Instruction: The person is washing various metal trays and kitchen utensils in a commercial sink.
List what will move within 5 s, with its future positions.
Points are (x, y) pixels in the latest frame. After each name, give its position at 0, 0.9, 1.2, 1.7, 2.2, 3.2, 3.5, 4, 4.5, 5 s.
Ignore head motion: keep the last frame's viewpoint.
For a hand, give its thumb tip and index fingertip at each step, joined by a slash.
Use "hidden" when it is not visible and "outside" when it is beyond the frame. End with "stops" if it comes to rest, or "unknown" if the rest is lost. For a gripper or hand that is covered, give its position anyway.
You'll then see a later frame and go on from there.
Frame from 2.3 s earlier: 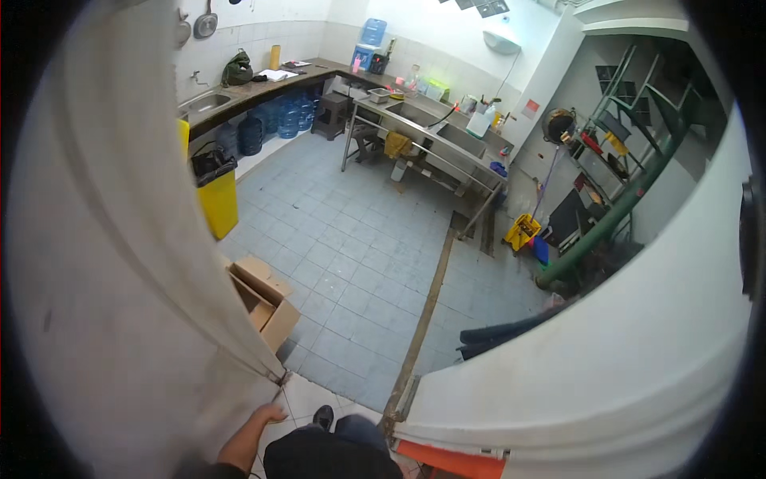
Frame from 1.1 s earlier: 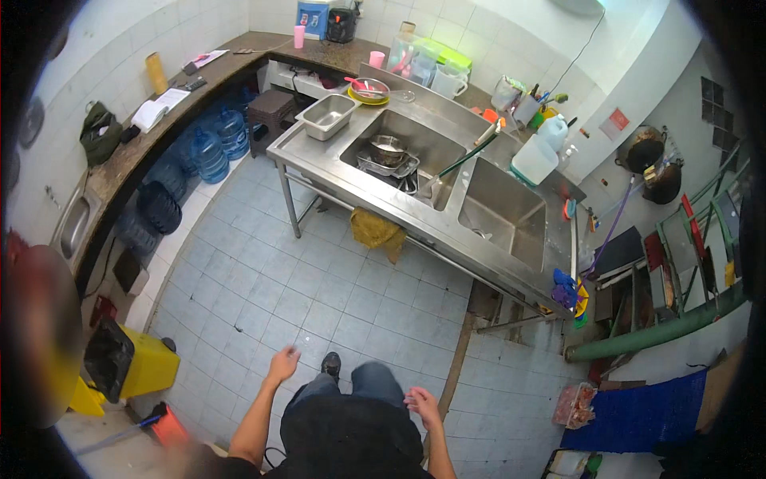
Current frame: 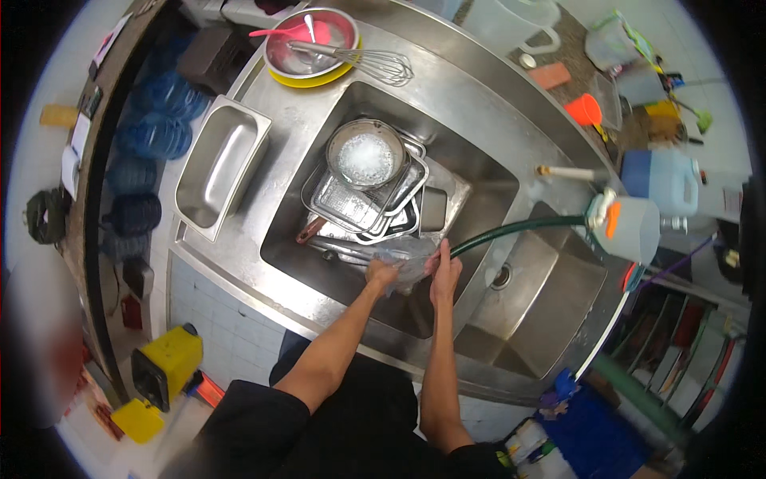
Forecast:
clear plastic pitcher: (405, 257) (412, 276) (409, 279) (404, 282) (422, 285) (396, 250) (401, 256) (408, 262) (392, 259) (378, 268)
left hand: (402, 260)/(390, 264) (438, 286)/(434, 278) (426, 263)/(437, 263) (441, 259)/(452, 263) (424, 264)/(418, 249) (456, 259)/(452, 258) (403, 267)/(388, 239) (405, 277)/(392, 245) (425, 277)/(425, 249) (422, 280)/(421, 266)
right hand: (446, 240)/(438, 255) (449, 255)/(446, 263) (438, 244)/(435, 257) (440, 243)/(437, 257) (452, 256)/(443, 261) (448, 222)/(434, 231) (441, 239)/(433, 246) (434, 236)/(422, 243) (446, 241)/(434, 248) (442, 245)/(435, 249)

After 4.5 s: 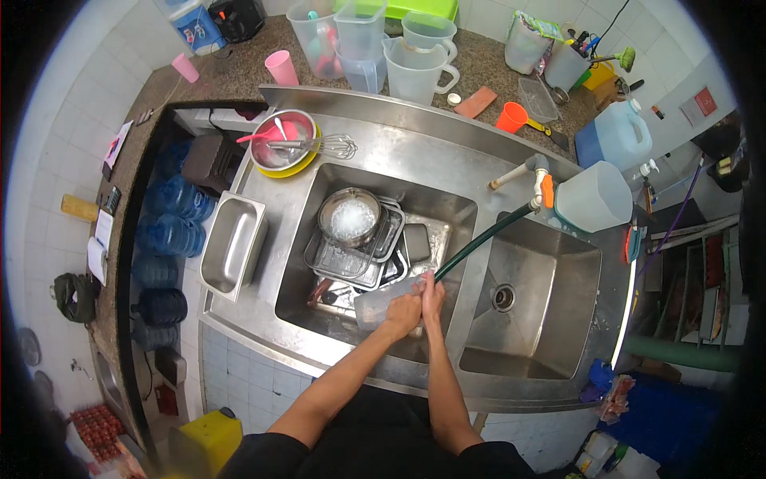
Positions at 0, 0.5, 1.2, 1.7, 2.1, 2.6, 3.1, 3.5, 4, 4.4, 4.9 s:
clear plastic pitcher: (388, 303) (376, 314) (342, 294) (395, 89) (408, 26) (425, 79) stops
green hose: (481, 238) (481, 238) (481, 238) (481, 238) (481, 238) (490, 235) (469, 213) (465, 214) (478, 239) (481, 244) (479, 232)
round metal saucepan: (351, 217) (351, 217) (351, 217) (351, 217) (351, 217) (351, 217) (351, 217) (361, 221) (395, 313) (403, 312) (393, 300)
left hand: (418, 310)/(412, 286) (416, 312)/(413, 300) (409, 307)/(399, 276) (447, 198)/(452, 153) (353, 264)/(344, 256) (340, 274)/(345, 269) (355, 246)/(333, 244) (371, 247)/(366, 249) (417, 325)/(402, 314) (422, 326)/(412, 315) (401, 337)/(398, 337)
right hand: (428, 272)/(421, 283) (425, 277)/(422, 284) (411, 300)/(403, 315) (475, 139)/(483, 141) (449, 40)/(466, 39) (439, 276)/(443, 255) (416, 222)/(416, 210) (414, 230)/(409, 220) (435, 280)/(428, 283) (438, 291)/(434, 285) (428, 281)/(438, 277)

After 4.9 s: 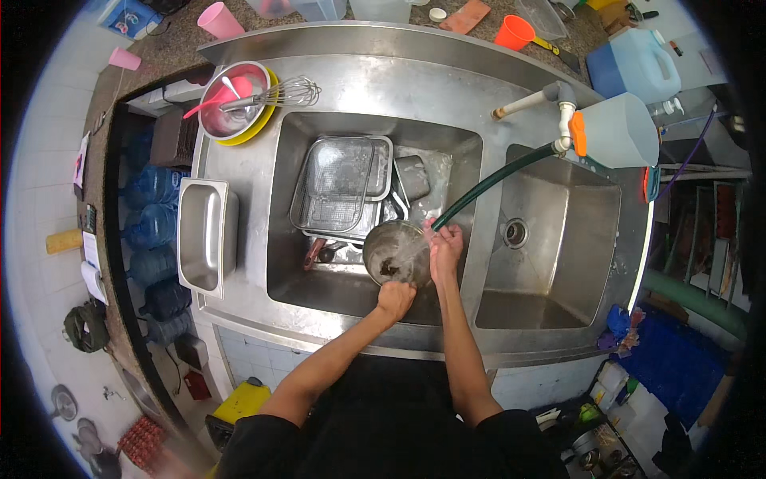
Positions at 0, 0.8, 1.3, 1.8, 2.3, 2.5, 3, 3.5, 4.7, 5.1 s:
round metal saucepan: (396, 253) (396, 236) (406, 238) (401, 242) (401, 237) (392, 238) (397, 236) (386, 236) stops
left hand: (411, 292)/(408, 293) (405, 282)/(404, 280) (396, 281)/(396, 276) (387, 285)/(386, 278) (387, 280)/(384, 275) (381, 281)/(379, 276) (385, 278)/(382, 275) (377, 279)/(376, 274) stops
right hand: (433, 230)/(443, 224) (412, 232)/(418, 240) (397, 243)/(404, 242) (392, 249)/(397, 246) (389, 245)/(396, 241) (383, 245)/(386, 241) (384, 239)/(386, 236) (372, 236)/(373, 234) (369, 239)/(366, 237) (370, 243)/(369, 242)

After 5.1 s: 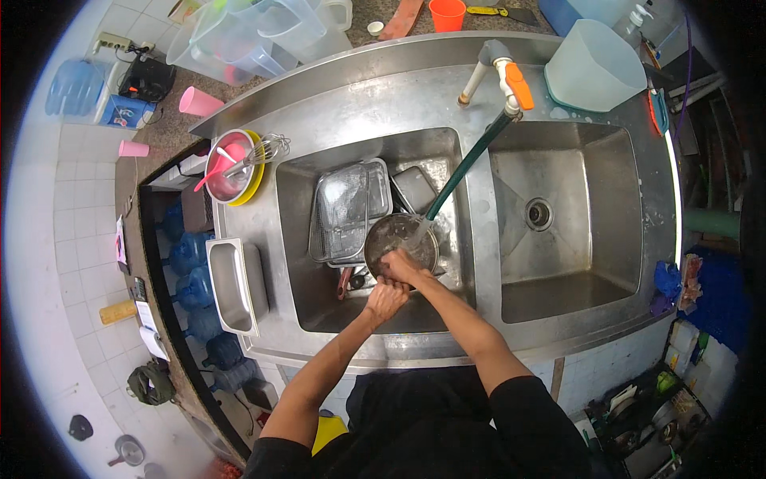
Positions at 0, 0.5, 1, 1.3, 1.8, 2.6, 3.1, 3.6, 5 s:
round metal saucepan: (401, 249) (402, 249) (400, 245) (402, 244) (402, 246) (424, 287) (421, 307) (692, 236) (657, 217)
left hand: (400, 293)/(398, 288) (401, 295)/(400, 289) (398, 290)/(396, 285) (400, 289)/(399, 284) (403, 285)/(401, 280) (407, 291)/(399, 281) (369, 247)/(378, 255) (405, 247)/(409, 245) (366, 252)/(364, 247)
right hand: (392, 261)/(391, 260) (395, 260)/(397, 260) (389, 255)/(388, 255) (389, 260)/(387, 256) (405, 238)/(408, 233) (405, 225)/(411, 223) (426, 301)/(429, 286) (654, 235)/(658, 234) (398, 202)/(398, 225)

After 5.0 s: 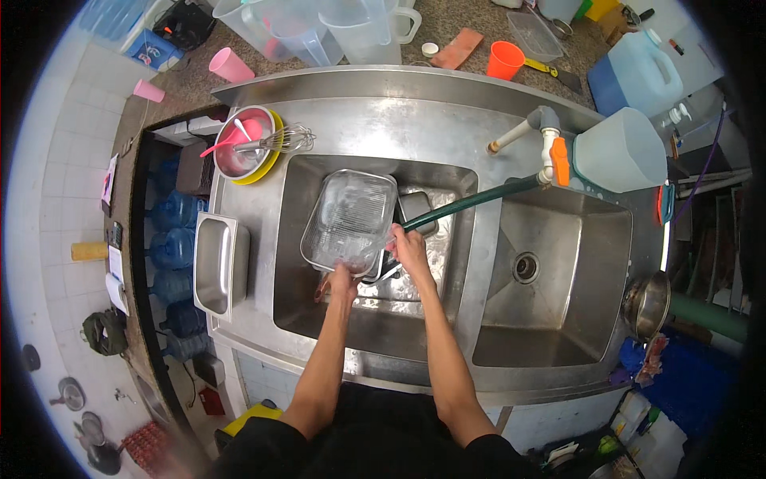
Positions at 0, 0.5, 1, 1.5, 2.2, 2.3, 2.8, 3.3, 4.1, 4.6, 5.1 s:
wire mesh basket: (348, 223) (348, 278) (302, 294) (305, 252) (319, 224) (339, 220) stops
rectangular steel pan: (360, 201) (360, 201) (361, 216) (404, 246) (369, 259) (380, 267) (358, 263) (365, 274) (421, 262) (433, 246) (408, 288)
left hand: (348, 263)/(347, 256) (311, 304)/(317, 297) (292, 336)/(286, 333) (299, 300)/(294, 297) (314, 260)/(308, 265) (333, 245)/(340, 247) (333, 270)/(318, 254) (350, 278)/(334, 265) (413, 255)/(403, 233) (418, 244)/(409, 215) (379, 297)/(364, 277)
right hand: (395, 224)/(390, 246) (391, 229)/(414, 219) (384, 239)/(386, 242) (423, 288)/(427, 277) (400, 283)/(400, 280) (418, 284)/(413, 274) (400, 263)/(408, 248) (413, 231)/(427, 213) (460, 268)/(467, 255) (608, 161)/(613, 165) (665, 146)/(655, 150)

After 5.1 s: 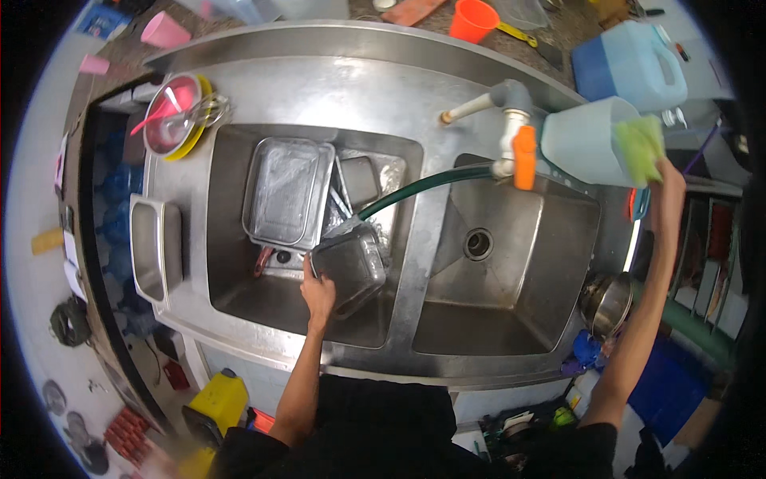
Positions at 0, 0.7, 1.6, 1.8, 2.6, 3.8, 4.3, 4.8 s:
rectangular steel pan: (351, 268) (335, 280) (337, 267) (346, 263) (357, 262) (348, 263) (330, 266) (349, 261)
yellow-green sponge: (639, 148) (355, 261) (364, 253) (366, 251) (392, 242) (369, 246) (351, 249) (357, 281)
left hand: (323, 274)/(308, 252) (317, 286)/(297, 261) (319, 285)/(310, 254) (329, 285)/(320, 254) (337, 282)/(329, 249) (330, 283)/(323, 250) (312, 286)/(300, 254) (326, 279)/(317, 249)
right hand: (659, 158)/(647, 159) (357, 265)/(365, 259) (354, 251)/(355, 248) (375, 251)/(372, 253) (396, 242)/(394, 243) (368, 248)/(372, 243) (354, 247)/(355, 252) (353, 287)/(361, 279)

